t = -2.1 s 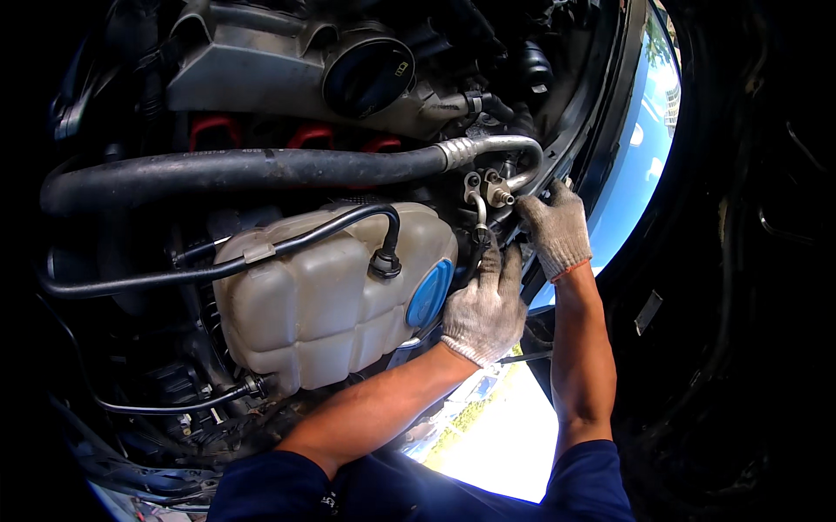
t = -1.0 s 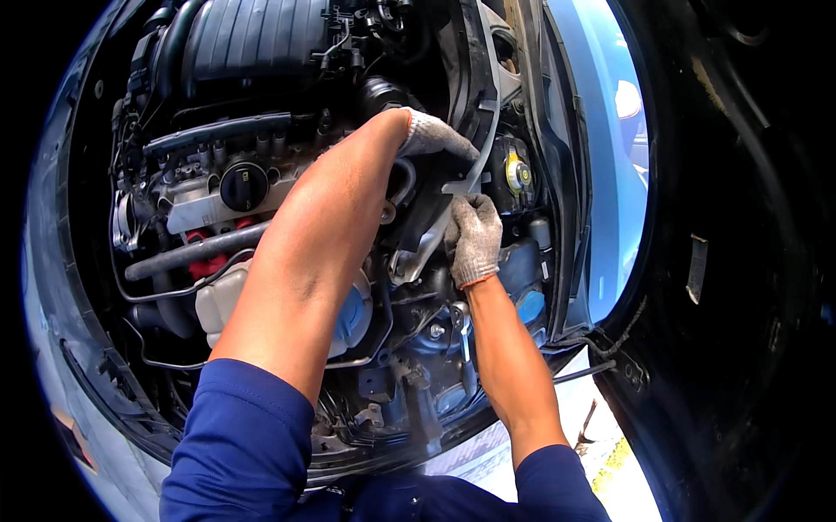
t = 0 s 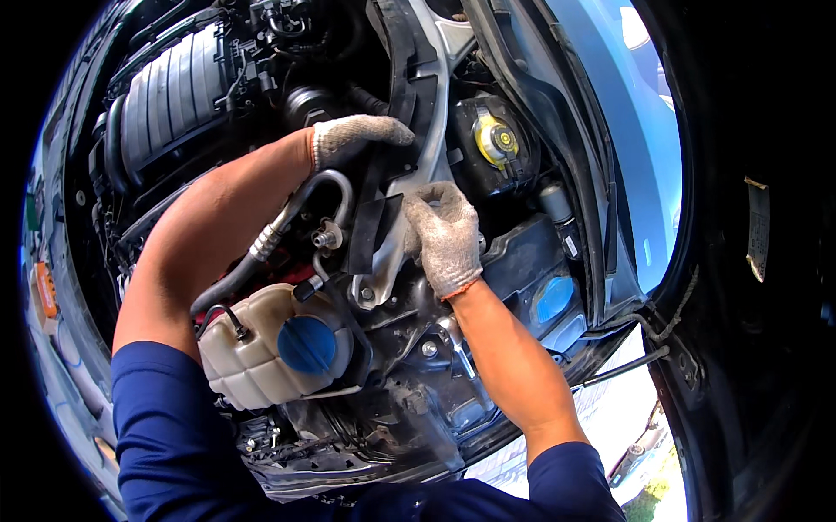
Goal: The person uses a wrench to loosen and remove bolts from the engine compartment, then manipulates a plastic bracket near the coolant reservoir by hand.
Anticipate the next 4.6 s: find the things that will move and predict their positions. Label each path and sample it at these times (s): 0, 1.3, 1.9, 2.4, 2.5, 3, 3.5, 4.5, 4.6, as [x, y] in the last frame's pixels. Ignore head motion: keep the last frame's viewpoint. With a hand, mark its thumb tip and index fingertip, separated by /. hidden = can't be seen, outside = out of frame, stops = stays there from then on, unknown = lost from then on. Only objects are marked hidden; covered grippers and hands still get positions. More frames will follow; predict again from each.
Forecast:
curved black plastic bracket panel: [405, 98] [414, 116] [401, 118] [392, 123] [391, 121] [388, 130] [401, 125] [408, 104] [409, 94]
left hand: [400, 136]/[413, 142] [397, 131]/[375, 132] [395, 261]/[338, 213] [392, 274]/[341, 219] [393, 273]/[347, 218] [394, 272]/[351, 220] [395, 274]/[355, 221] [389, 262]/[352, 221] [353, 144]/[337, 138]
right hand: [404, 204]/[411, 204] [412, 202]/[417, 195] [445, 156]/[366, 118] [438, 157]/[369, 127] [439, 156]/[374, 125] [432, 163]/[370, 130] [438, 184]/[378, 149] [423, 206]/[375, 153] [424, 206]/[378, 154]

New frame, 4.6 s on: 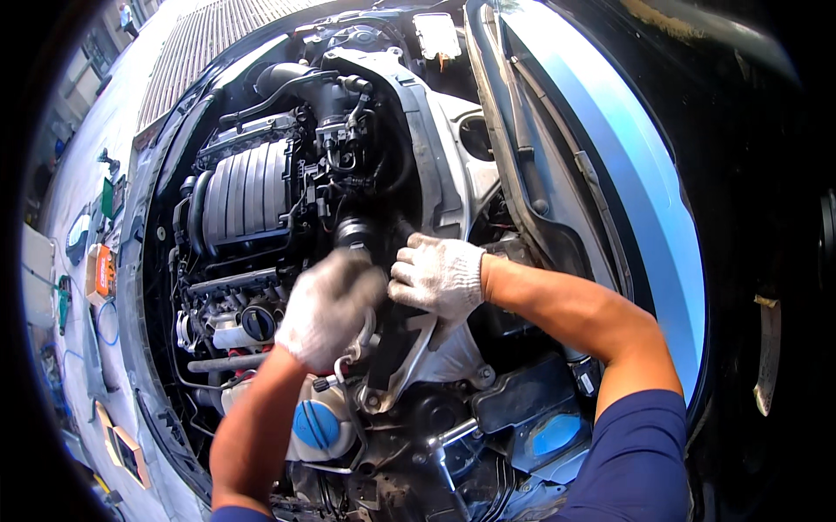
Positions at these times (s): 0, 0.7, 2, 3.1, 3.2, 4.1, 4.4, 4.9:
curved black plastic bracket panel: [428, 238] [417, 266] [408, 251] [370, 292] [371, 292] [385, 276] [386, 272] [414, 262]
left hand: [368, 284]/[360, 275] [430, 171]/[420, 168] [395, 476]/[388, 449] [389, 496]/[383, 473] [390, 496]/[384, 473] [361, 481]/[354, 460] [351, 467]/[344, 451] [409, 386]/[367, 340]
right hand: [435, 338]/[397, 290] [436, 329]/[403, 288] [460, 314]/[406, 274] [418, 353]/[379, 330] [419, 352]/[380, 329] [422, 342]/[395, 307] [424, 340]/[387, 302] [467, 269]/[406, 248]

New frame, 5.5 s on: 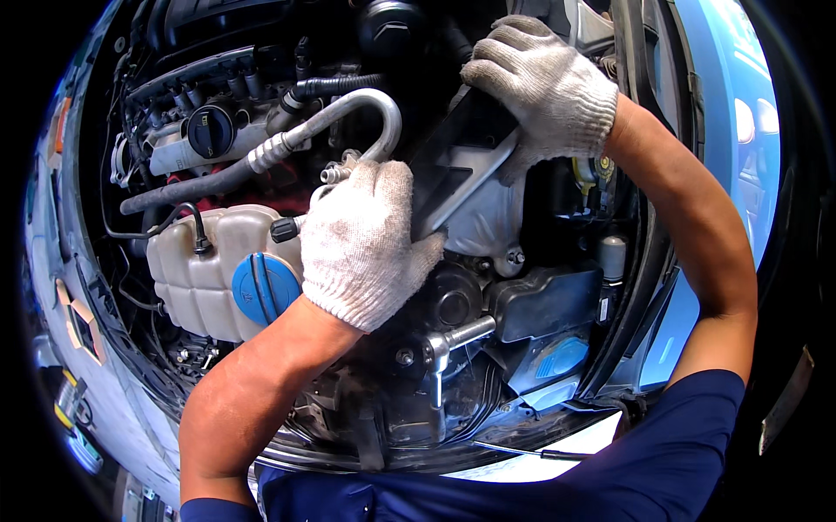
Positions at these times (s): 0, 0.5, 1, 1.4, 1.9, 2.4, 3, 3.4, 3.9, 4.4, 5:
curved black plastic bracket panel: [490, 78] [493, 81] [504, 60] [510, 55] [507, 47] [526, 50] [510, 71] [502, 76] [493, 82] [492, 78] [479, 90]
left hand: [419, 243]/[397, 165] [412, 242]/[391, 165] [440, 216]/[406, 166] [444, 215]/[407, 169] [454, 192]/[444, 159] [466, 182]/[453, 177] [534, 34]/[522, 42] [525, 43]/[508, 62] [523, 50]/[505, 61] [519, 42]/[506, 58] [527, 60]/[510, 80]
right hand: [516, 161]/[467, 69] [501, 158]/[464, 77] [497, 174]/[466, 83] [500, 179]/[471, 84] [550, 153]/[529, 74] [560, 83]/[590, 71] [577, 73]/[580, 67] [572, 71]/[576, 67] [572, 72]/[576, 65] [567, 73]/[572, 66] [565, 67]/[571, 66]

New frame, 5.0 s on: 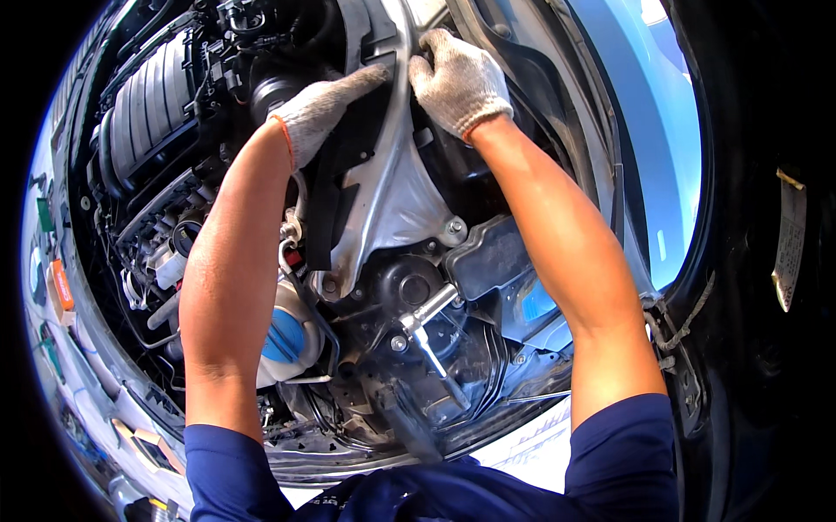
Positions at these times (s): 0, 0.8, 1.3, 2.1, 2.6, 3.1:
curved black plastic bracket panel: [363, 115] [350, 130] [343, 133] [341, 128] [339, 133] [348, 167]
left hand: [383, 72]/[387, 91] [380, 93]/[384, 103] [378, 98]/[379, 110] [358, 93]/[367, 101] [344, 93]/[353, 103] [376, 101]/[355, 108]

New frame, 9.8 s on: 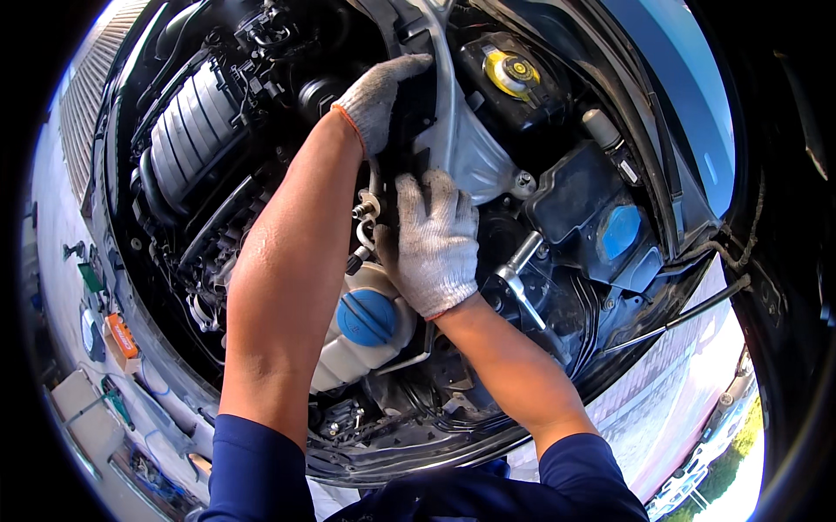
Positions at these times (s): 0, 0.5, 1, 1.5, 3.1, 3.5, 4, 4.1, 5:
curved black plastic bracket panel: [410, 98] [409, 103] [407, 103] [410, 102] [421, 101] [418, 100] [430, 57] [430, 53] [425, 101]
left hand: [426, 59]/[434, 73] [425, 59]/[431, 72] [425, 63]/[433, 70] [425, 60]/[434, 74] [443, 74]/[451, 80] [446, 76]/[455, 85] [458, 78]/[437, 81] [458, 79]/[437, 83] [445, 75]/[453, 87]
right hand: [390, 233]/[406, 176] [396, 226]/[398, 181] [396, 225]/[398, 179] [396, 225]/[398, 179] [403, 200]/[420, 147] [403, 206]/[416, 146] outside outside [495, 158]/[506, 133]

